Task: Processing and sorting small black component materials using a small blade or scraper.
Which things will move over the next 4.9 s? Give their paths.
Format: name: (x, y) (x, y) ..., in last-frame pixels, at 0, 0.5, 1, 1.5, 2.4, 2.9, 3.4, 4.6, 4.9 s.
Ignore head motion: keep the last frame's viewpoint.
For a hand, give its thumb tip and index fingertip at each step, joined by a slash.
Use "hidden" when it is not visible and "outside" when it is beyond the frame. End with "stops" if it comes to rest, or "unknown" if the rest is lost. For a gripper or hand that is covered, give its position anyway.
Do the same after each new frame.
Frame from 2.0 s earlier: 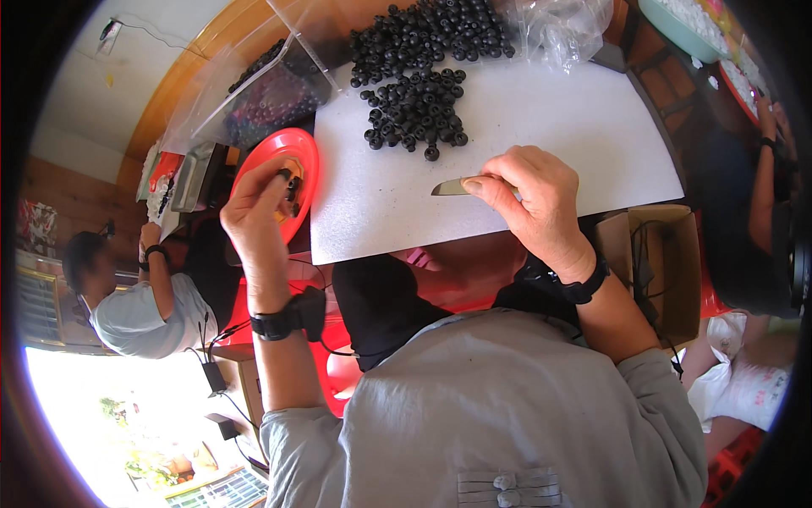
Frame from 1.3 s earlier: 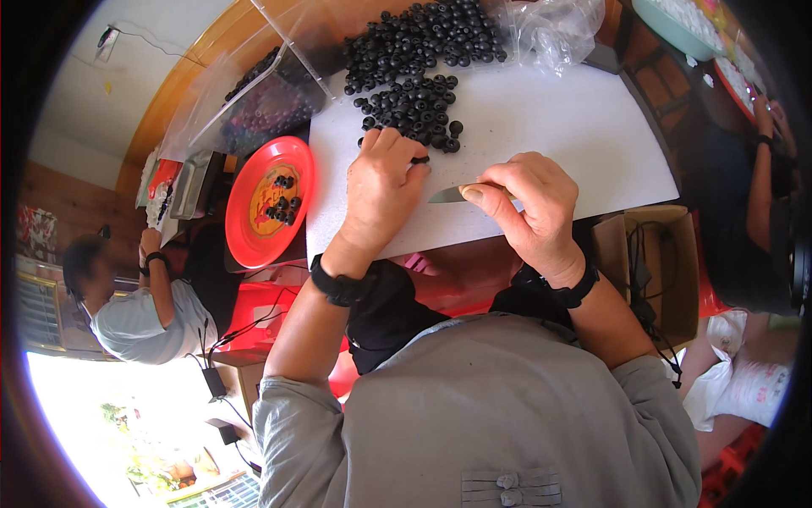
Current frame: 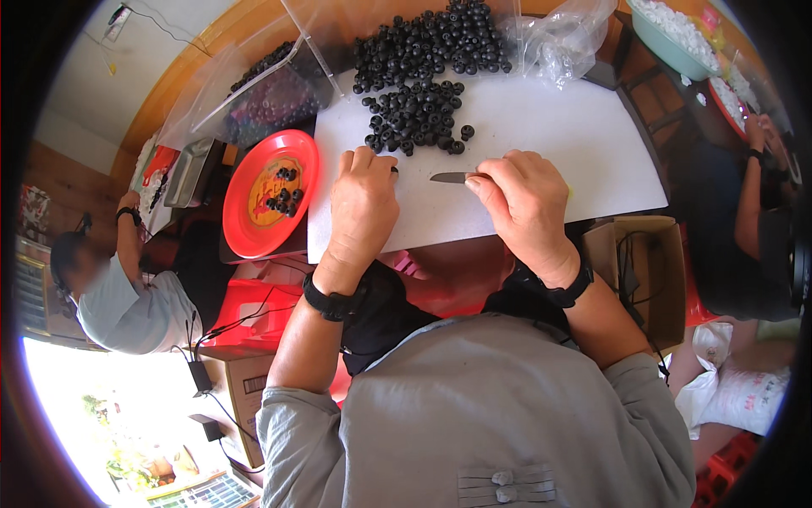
small knife with yellow-green handle: (467, 178) (502, 152) (459, 173) (459, 176) (458, 175) (461, 173) (460, 176) (485, 183) (488, 183)
small black ring-shaped component: (393, 170) (420, 173) (422, 176) (427, 179) (431, 183) (435, 182) (434, 185) (293, 171) hidden
left hand: (388, 173)/(391, 163) (414, 172)/(430, 157) (416, 178)/(434, 158) (419, 181)/(436, 160) (421, 183)/(438, 166) (425, 184)/(442, 163) (422, 186)/(440, 164) (286, 180)/(289, 161) (360, 172)/(369, 146)
right hand: (474, 180)/(487, 182) (507, 162)/(503, 157) (463, 169)/(482, 172) (461, 166)/(482, 172) (458, 174)/(482, 181) (464, 170)/(484, 175) (464, 170)/(483, 176) (490, 180)/(495, 182) (497, 186)/(498, 185)

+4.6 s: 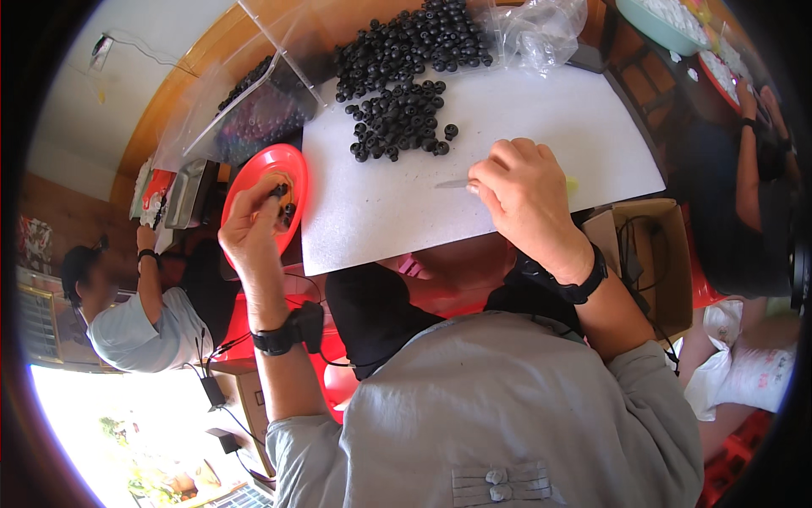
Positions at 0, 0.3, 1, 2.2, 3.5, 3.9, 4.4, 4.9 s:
small knife with yellow-green handle: (472, 183) (475, 183) (473, 187) (473, 181) (435, 173) (434, 177) (433, 195) (433, 180)
small black ring-shaped component: (450, 131) (450, 131) (411, 158) (403, 186) (403, 187) (403, 188) (410, 186) (410, 191)
left hand: (275, 198)/(276, 179) (346, 183)/(352, 157) (394, 179)/(412, 172) (402, 192)/(405, 176) (395, 189)/(408, 167) (395, 189)/(410, 168) (400, 186)/(413, 165) (399, 188)/(417, 168)
right hand: (477, 180)/(482, 181) (485, 185)/(485, 184) (488, 193)/(491, 190) (480, 179)/(488, 176) (441, 169)/(461, 171) (436, 172)/(462, 177) (431, 193)/(460, 192) (437, 175)/(461, 180)

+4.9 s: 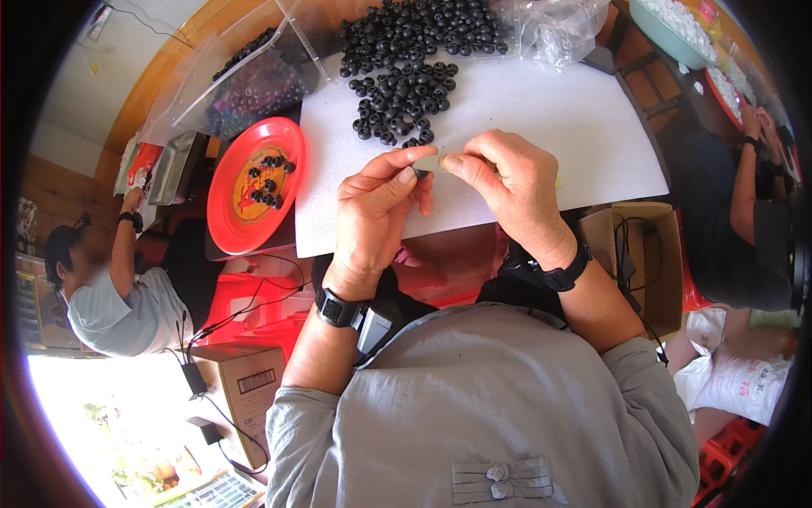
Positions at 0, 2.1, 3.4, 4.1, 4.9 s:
small knife with yellow-green handle: (444, 163) (496, 162) (454, 156) stops
small black ring-shaped component: hidden (396, 173) (422, 167) stops
left hand: (407, 168)/(426, 148) (400, 181)/(400, 165) (411, 168)/(428, 149) (410, 165)/(429, 144) (405, 165)/(425, 142)
right hand: (449, 158)/(473, 165) (499, 168)/(516, 166) (460, 153)/(480, 155) (456, 156)/(482, 163) (462, 153)/(481, 156)

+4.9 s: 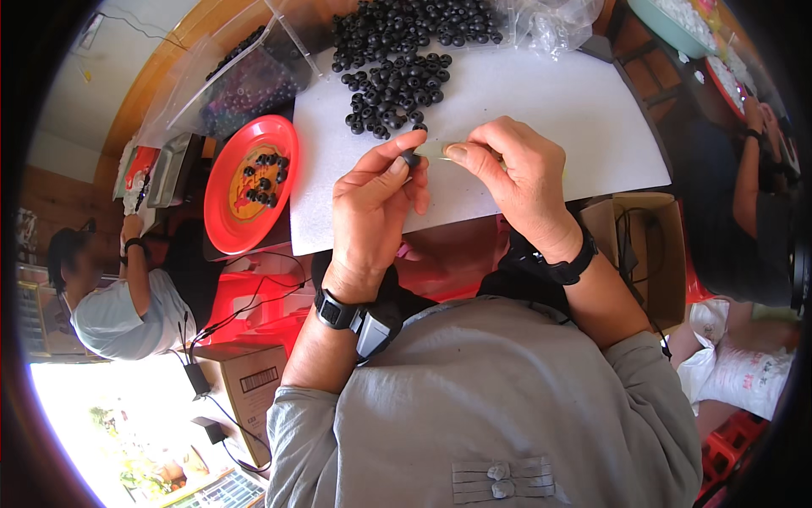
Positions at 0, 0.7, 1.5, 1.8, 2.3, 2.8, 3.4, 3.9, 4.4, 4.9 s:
small knife with yellow-green handle: (448, 150) (446, 152) (452, 156) (450, 153) (499, 158) (453, 153) (451, 152) (451, 156) (460, 155) (451, 156)
small black ring-shaped component: (410, 159) (413, 162) (281, 163) hidden hidden hidden hidden hidden hidden hidden
small black ring-shaped component: (420, 128) (420, 128) (420, 128) (420, 128) (416, 126) (423, 159) (419, 163) stops
left hand: (398, 159)/(418, 135) (401, 162)/(419, 139) (273, 166)/(278, 146) (304, 172)/(301, 157) (413, 133)/(410, 119) (415, 158)/(426, 143) (409, 166)/(421, 141) stops
right hand: (456, 146)/(476, 148) (449, 150)/(477, 155) (457, 152)/(482, 157) (456, 152)/(478, 154) (502, 157)/(516, 160) (459, 153)/(477, 156) (455, 153)/(479, 160) (452, 158)/(479, 162) (456, 163)/(483, 164) (458, 153)/(482, 158)

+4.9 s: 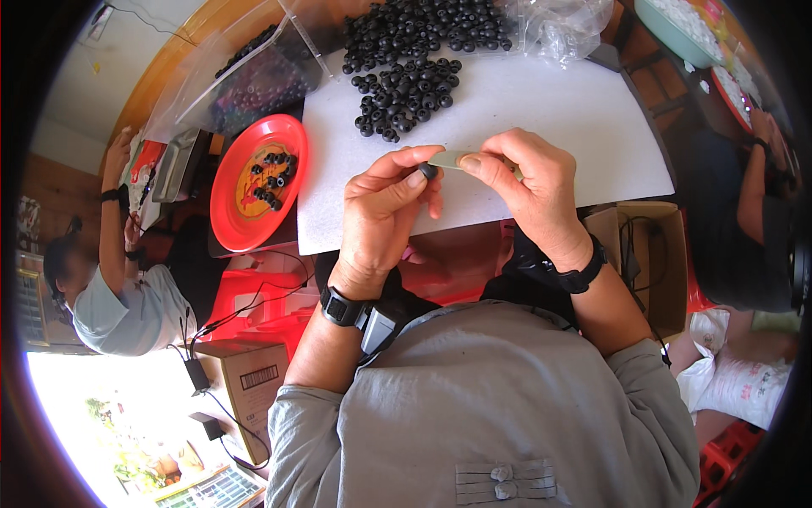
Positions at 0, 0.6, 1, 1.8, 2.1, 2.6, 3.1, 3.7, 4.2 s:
small knife with yellow-green handle: (461, 160) (460, 163) (460, 168) (498, 164) (507, 171) (534, 177) (553, 187) (504, 146) (474, 145)
left hand: (417, 171)/(433, 148) (418, 173)/(433, 149) (418, 175)/(433, 153) (327, 163)/(326, 145) (378, 138)/(378, 120) (387, 138)/(382, 120) (385, 134)/(378, 127) (379, 138)/(384, 126) (391, 139)/(391, 132)
right hand: (467, 158)/(491, 164) (466, 161)/(491, 166) (464, 170)/(493, 168) (501, 161)/(501, 155) (511, 172)/(513, 166) (538, 176)/(549, 172) (558, 187)/(565, 188) (507, 147)/(523, 147) (475, 146)/(491, 146)

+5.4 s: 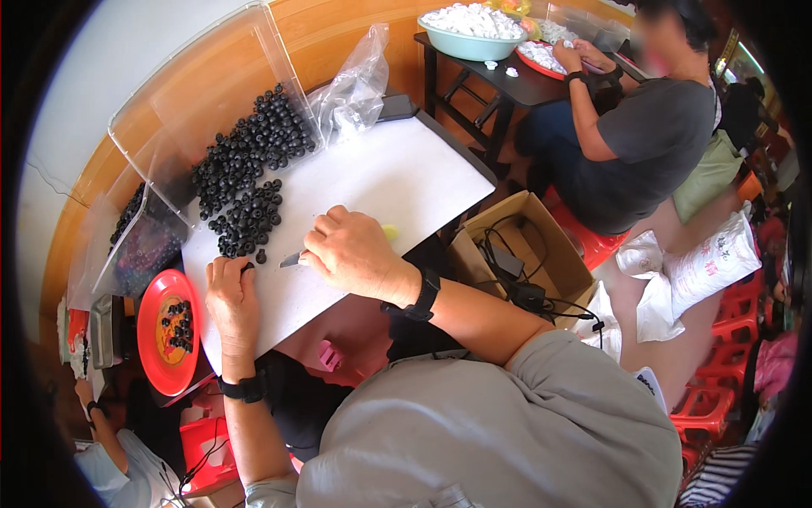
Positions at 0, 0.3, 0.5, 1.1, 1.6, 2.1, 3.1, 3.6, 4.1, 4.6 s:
small knife with yellow-green handle: (302, 257) (302, 258) (301, 259) (301, 260) (302, 260) (306, 258) (310, 258) (312, 257) (290, 226) (293, 233)
left hand: (248, 273)/(246, 264) (246, 273)/(245, 262) (245, 272)/(244, 262) (243, 271)/(243, 260) (241, 270)/(241, 262) (245, 269)/(243, 254) (234, 270)/(235, 265) (250, 272)/(246, 264) (256, 270)/(255, 262) (255, 263)/(263, 245)
right hand: (306, 259)/(316, 250) (306, 258)/(318, 251) (306, 258)/(318, 251) (306, 259)/(318, 252) (306, 260)/(319, 252) (310, 262)/(322, 254) (315, 255)/(326, 249) (318, 255)/(327, 248) (298, 231)/(301, 221) (303, 231)/(298, 229)

